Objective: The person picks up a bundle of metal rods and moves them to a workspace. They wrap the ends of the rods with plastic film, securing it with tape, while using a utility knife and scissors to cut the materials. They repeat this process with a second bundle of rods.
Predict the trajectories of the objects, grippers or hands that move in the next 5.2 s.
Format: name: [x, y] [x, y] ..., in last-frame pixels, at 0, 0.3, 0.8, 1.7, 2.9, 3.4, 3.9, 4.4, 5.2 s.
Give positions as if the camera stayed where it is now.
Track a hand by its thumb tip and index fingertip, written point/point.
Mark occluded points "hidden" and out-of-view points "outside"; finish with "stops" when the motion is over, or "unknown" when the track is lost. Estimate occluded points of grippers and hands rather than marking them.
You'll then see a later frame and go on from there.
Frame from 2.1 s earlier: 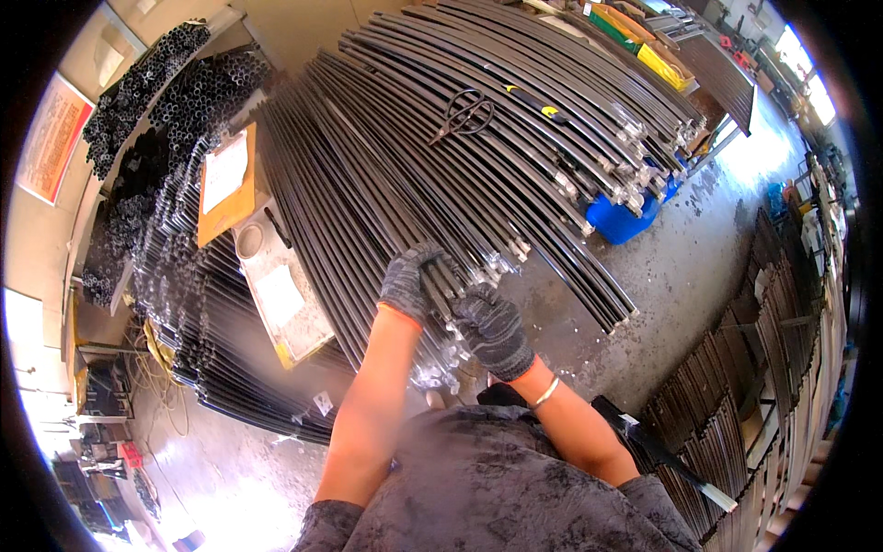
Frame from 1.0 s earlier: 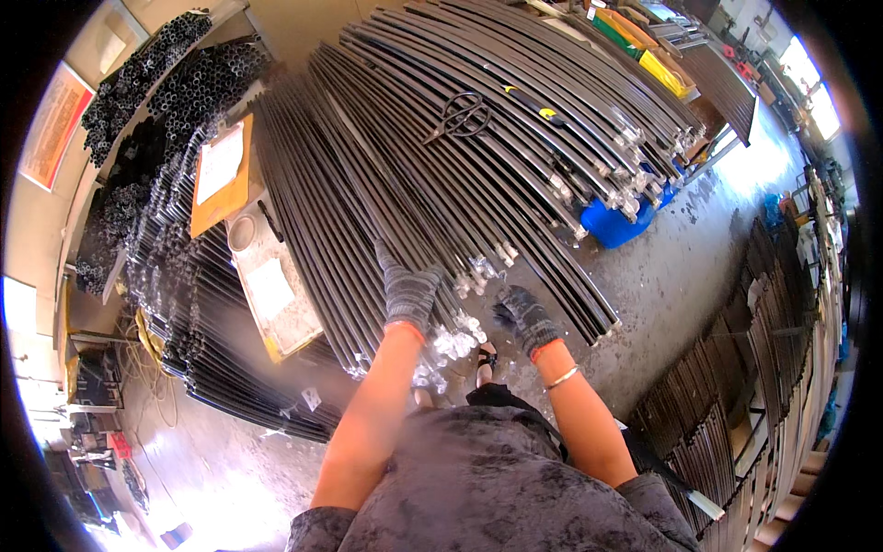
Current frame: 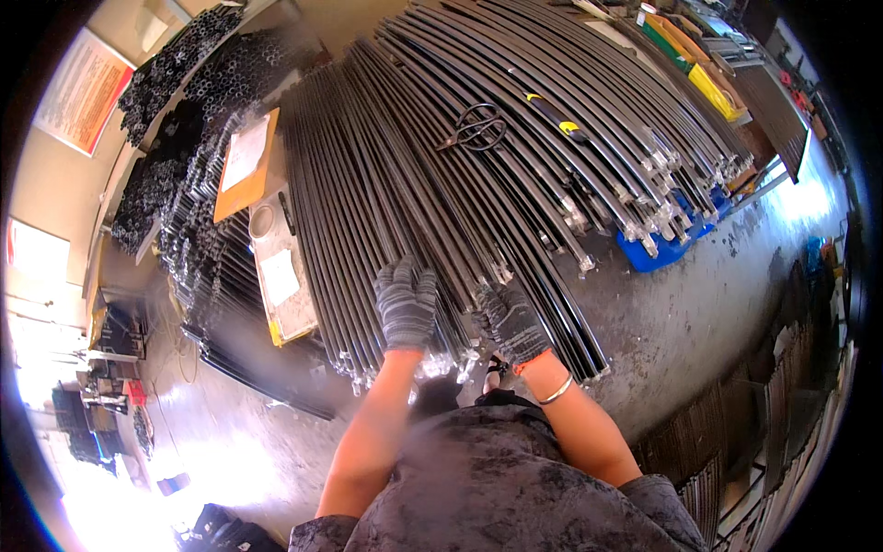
black scissors: [473, 130] [473, 130] [473, 130] [473, 130] [473, 130] [473, 130] [457, 176] [459, 160] [581, 311]
bunch of dark metal rods: [421, 190] [406, 191] [342, 180] hidden hidden hidden hidden hidden hidden
bunch of dark metal rods: hidden hidden hidden [415, 179] [421, 159] [397, 178] [299, 226] [313, 251] hidden
left hand: [430, 277]/[411, 257] [444, 246]/[453, 246] [404, 251]/[392, 240] [435, 272]/[417, 248] [468, 278]/[425, 240] [446, 223]/[445, 233] [350, 338]/[342, 328] [410, 327]/[374, 307] [368, 354]/[370, 355]
right hand: [476, 306]/[471, 290] [454, 333]/[452, 315] [495, 332]/[491, 311] [474, 287]/[468, 263] [481, 253]/[491, 237] [476, 338]/[469, 313] [484, 207]/[487, 185] [476, 166]/[474, 154] [592, 314]/[584, 305]

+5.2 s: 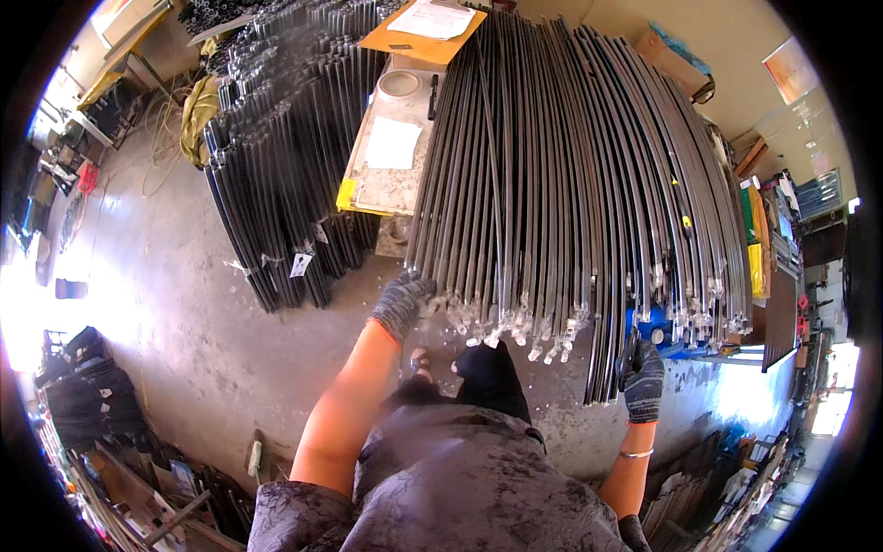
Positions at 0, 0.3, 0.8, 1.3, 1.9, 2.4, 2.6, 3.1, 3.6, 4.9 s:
black scissors: [633, 348] [605, 317] [452, 304] [453, 278] [494, 288] [503, 311] [500, 317] [479, 313] [477, 309] [528, 310]
left hand: [429, 277]/[430, 279] [426, 290]/[429, 293] [418, 286]/[416, 284] [421, 283]/[425, 284] [425, 290]/[420, 284] [435, 297]/[427, 287] [442, 310]/[430, 304] [449, 326]/[438, 318] [449, 321]/[443, 313] [438, 310]/[430, 306]
right hand: [632, 355]/[630, 345] [618, 311]/[607, 313] [475, 328]/[460, 323] [459, 287]/[459, 295] [508, 297]/[496, 300] [528, 319]/[517, 326] [526, 321]/[515, 331] [499, 322]/[497, 328] [490, 317]/[500, 303] [547, 321]/[536, 326]

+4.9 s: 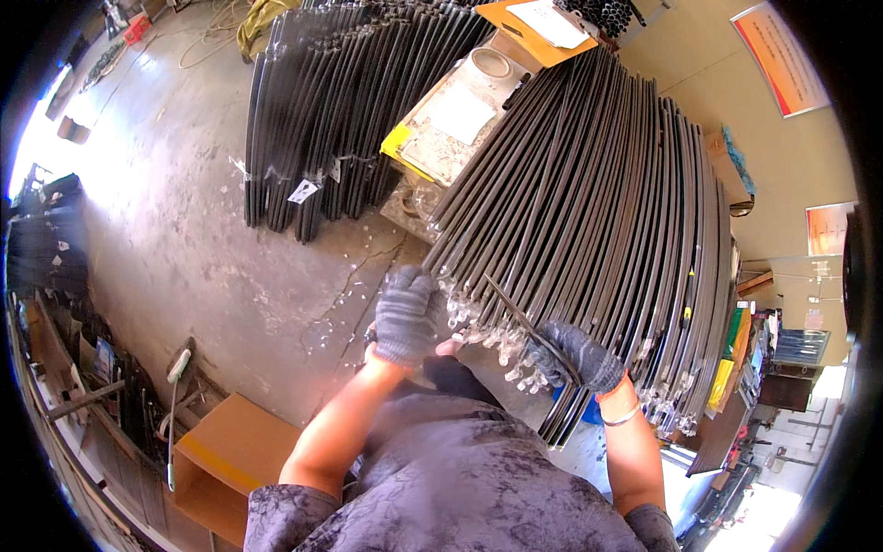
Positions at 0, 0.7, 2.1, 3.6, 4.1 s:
black scissors: [533, 331] [524, 341] [475, 349] [472, 339] [480, 323]
left hand: [439, 295]/[434, 287] [454, 276]/[455, 275] [435, 321]/[445, 326] [427, 308]/[422, 300] [429, 286]/[428, 290]
right hand: [545, 349]/[531, 349] [538, 359]/[526, 360] [466, 360]/[461, 352] [471, 358]/[465, 352] [496, 337]/[479, 337]

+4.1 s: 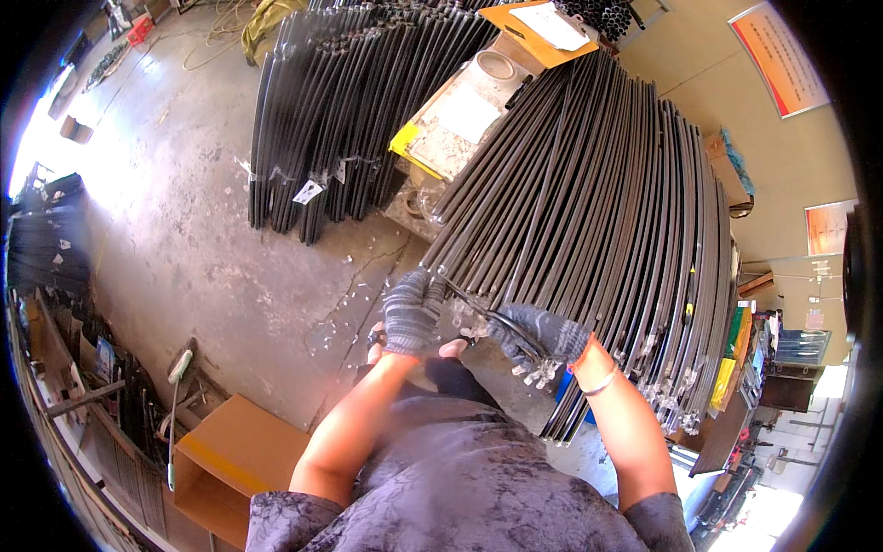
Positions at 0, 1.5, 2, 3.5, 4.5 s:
black scissors: [488, 316] [527, 346] [516, 360] [485, 344] [517, 369]
left hand: [437, 282]/[436, 286] [486, 304]/[485, 299] [473, 329]/[475, 329] [482, 353]/[485, 348] [471, 340]/[473, 342]
right hand: [505, 330]/[487, 330] [550, 344]/[529, 356] [535, 378]/[528, 367] [501, 357]/[499, 360] [524, 382]/[524, 366]

